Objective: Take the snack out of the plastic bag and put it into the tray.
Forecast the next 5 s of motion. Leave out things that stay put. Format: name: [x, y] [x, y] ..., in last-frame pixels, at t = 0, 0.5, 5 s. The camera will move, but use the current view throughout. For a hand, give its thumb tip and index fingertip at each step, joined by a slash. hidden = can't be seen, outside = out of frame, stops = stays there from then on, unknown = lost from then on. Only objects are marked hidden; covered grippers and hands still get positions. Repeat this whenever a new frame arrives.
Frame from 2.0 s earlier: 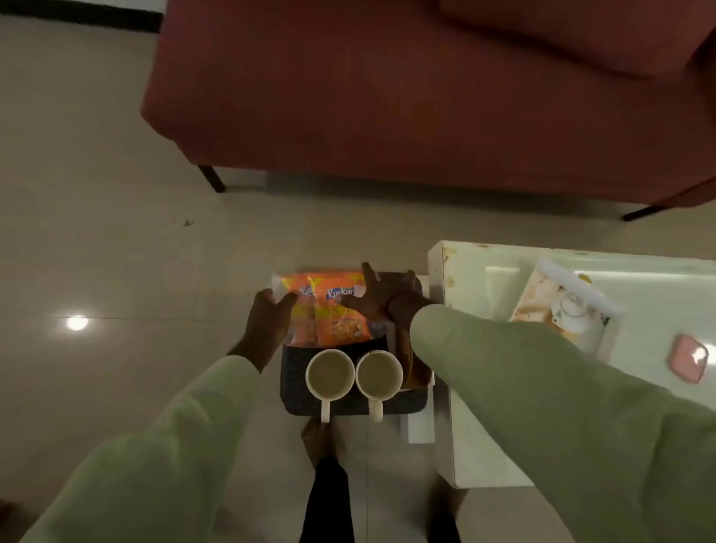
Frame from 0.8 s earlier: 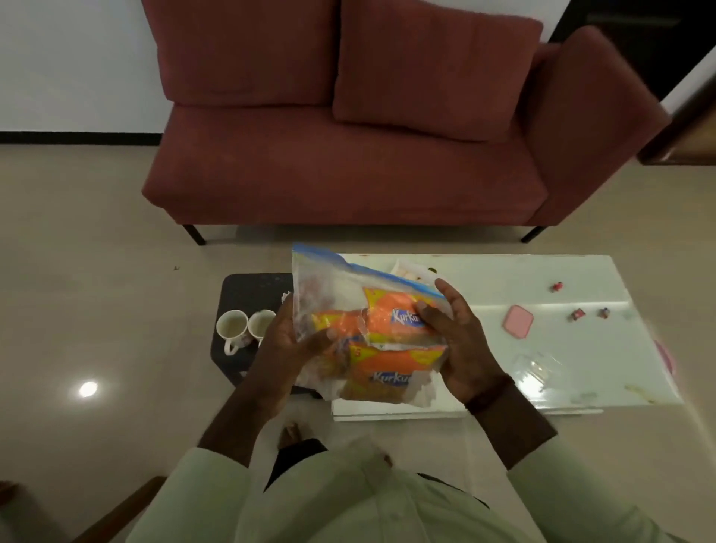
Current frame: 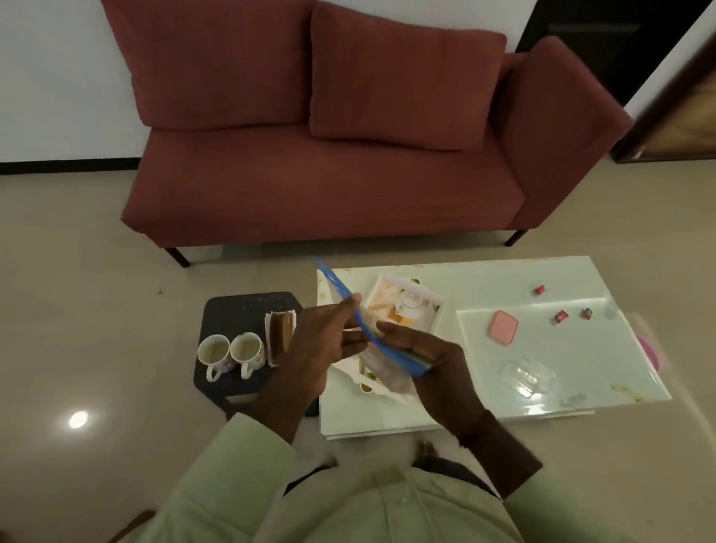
clear zip bag with blue seal: [375, 341] [428, 317] [380, 382]
left hand: [356, 297]/[362, 310] [438, 300]/[434, 307] [354, 364]/[363, 360]
right hand: [388, 357]/[382, 329] [435, 312]/[433, 315] [422, 316]/[436, 310]

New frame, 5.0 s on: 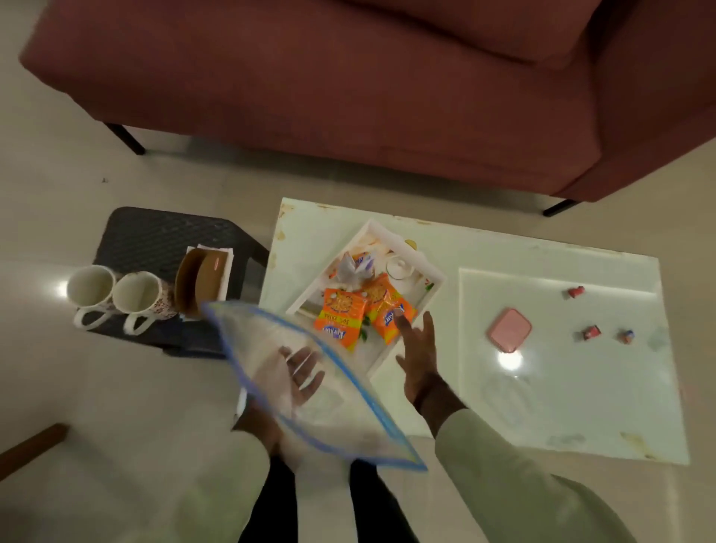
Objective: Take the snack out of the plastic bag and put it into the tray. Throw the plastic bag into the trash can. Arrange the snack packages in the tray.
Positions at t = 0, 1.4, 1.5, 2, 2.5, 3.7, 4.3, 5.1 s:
clear zip bag with blue seal: [313, 386] outside outside outside outside outside [665, 380] [665, 380]
left hand: [284, 353]/[296, 351] outside outside outside outside outside [703, 410]/[700, 382] outside
right hand: [395, 313]/[422, 304] outside outside outside outside outside outside outside

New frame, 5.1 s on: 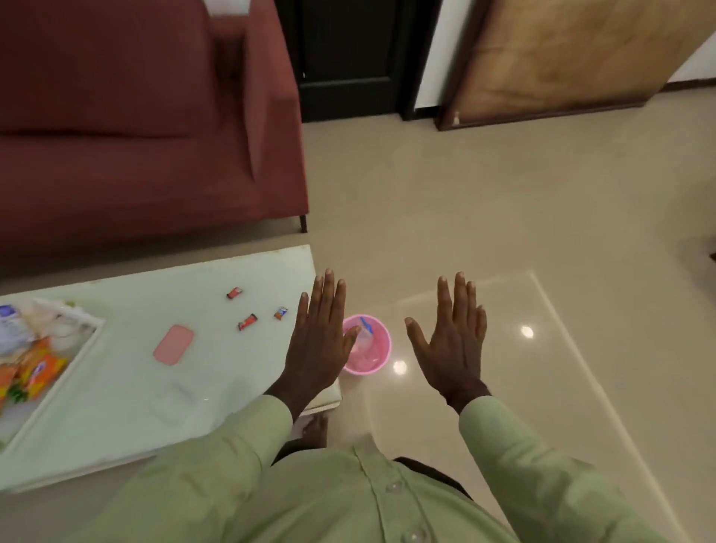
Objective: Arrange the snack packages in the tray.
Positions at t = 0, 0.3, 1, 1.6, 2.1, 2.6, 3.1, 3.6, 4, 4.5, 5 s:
orange Kurkure snack packet: [13, 329] [13, 329] [13, 329] [13, 329] [13, 329] [13, 329] [7, 318] outside [17, 311] [47, 311] [42, 311]
left hand: [354, 325]/[335, 282] [304, 344]/[267, 308] outside outside outside outside outside outside outside/[1, 308] [19, 304]/[22, 302] [7, 348]/[15, 350]
right hand: [411, 319]/[446, 280] [356, 332]/[379, 281] outside outside outside outside outside/[6, 309] outside [24, 303]/[21, 309] [58, 301]/[67, 302] [32, 373]/[42, 378]

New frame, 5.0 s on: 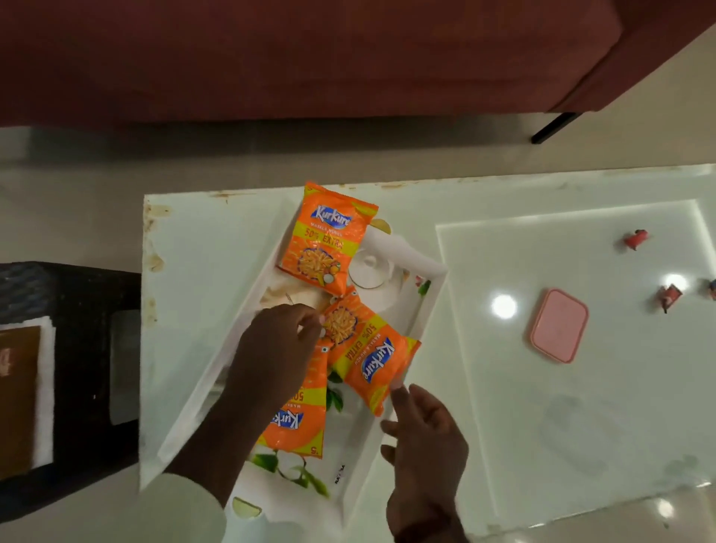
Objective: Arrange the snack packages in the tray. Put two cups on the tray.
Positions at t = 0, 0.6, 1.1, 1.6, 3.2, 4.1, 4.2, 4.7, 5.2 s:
orange Kurkure snack packet: [368, 349] [409, 297] [398, 269] [410, 270] stops
orange Kurkure snack packet: [300, 409] [300, 409] [300, 409] [310, 395] [347, 286] stops
left hand: [316, 315]/[321, 317] [367, 314]/[361, 295] [378, 307]/[387, 316] [301, 367]/[294, 349] [401, 316]/[409, 323] unknown
right hand: [395, 379]/[403, 387] [433, 318]/[429, 315] [420, 251]/[418, 251] [378, 372]/[387, 357] [353, 256]/[329, 233] outside unknown

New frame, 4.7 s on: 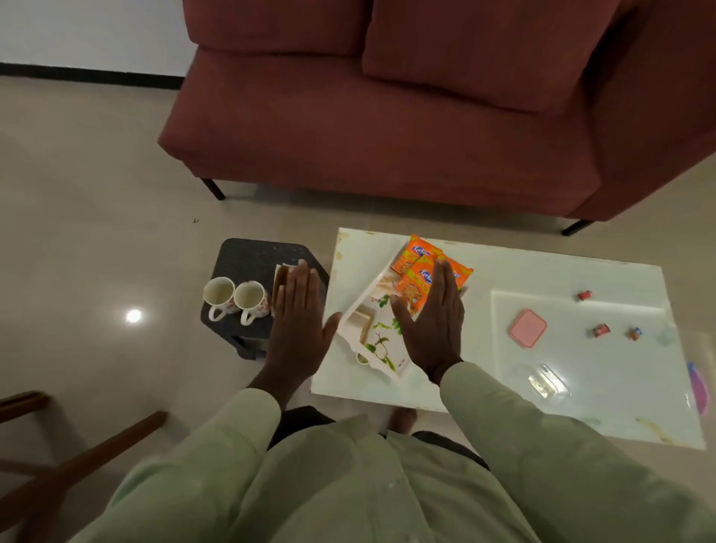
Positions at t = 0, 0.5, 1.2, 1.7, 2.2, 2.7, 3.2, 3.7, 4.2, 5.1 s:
white mug with red pattern: [220, 294] [220, 294] [220, 294] [217, 289] [195, 284] [275, 261] [384, 286] stops
white mug with red pattern: [251, 298] [251, 298] [251, 298] [249, 292] [245, 291] [323, 279] [422, 310] [417, 316] stops
left hand: [338, 314]/[313, 271] [208, 294]/[192, 266] [209, 305]/[213, 307] [218, 306]/[220, 311] [192, 301]/[198, 316] [259, 280]/[266, 298] [370, 302]/[372, 315] [374, 304]/[375, 316] [378, 302]/[379, 312] [265, 283]/[270, 270]
right hand: [395, 297]/[439, 264] [266, 283]/[310, 273] [262, 311]/[249, 315] [244, 309]/[235, 308] [238, 308]/[228, 319] [310, 300]/[297, 310] [409, 325]/[395, 330] [407, 328]/[395, 331] [408, 327]/[398, 329] [277, 302]/[309, 297]

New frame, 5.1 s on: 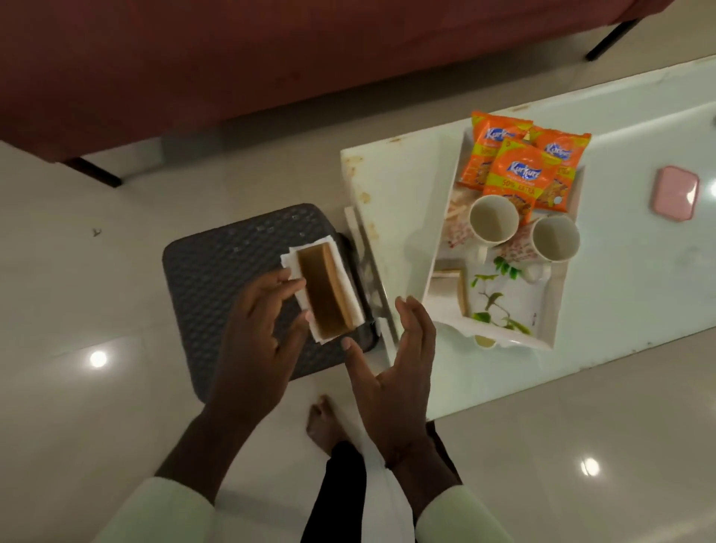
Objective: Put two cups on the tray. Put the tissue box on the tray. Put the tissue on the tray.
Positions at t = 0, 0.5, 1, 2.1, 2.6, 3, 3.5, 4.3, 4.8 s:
brown tissue holder: [327, 290] [324, 289] [349, 283] [489, 303] stops
stack of white tissues: [348, 286] [348, 286] [348, 286] [348, 286] [348, 286] [348, 286] [325, 276] [434, 326] [481, 307]
left hand: [306, 311]/[298, 279] [294, 270]/[310, 227] [326, 256]/[346, 233] [485, 312]/[493, 288] [452, 297]/[424, 266] [285, 283]/[263, 279] [325, 269]/[288, 264] [441, 297]/[439, 293] [468, 282]/[458, 282]
right hand: [348, 336]/[399, 297] [310, 329]/[346, 306] [350, 320]/[379, 293] [525, 323]/[532, 293] [520, 334]/[552, 306] [351, 300]/[386, 267] [330, 281]/[343, 277] [472, 335]/[472, 304] [543, 303]/[548, 300]

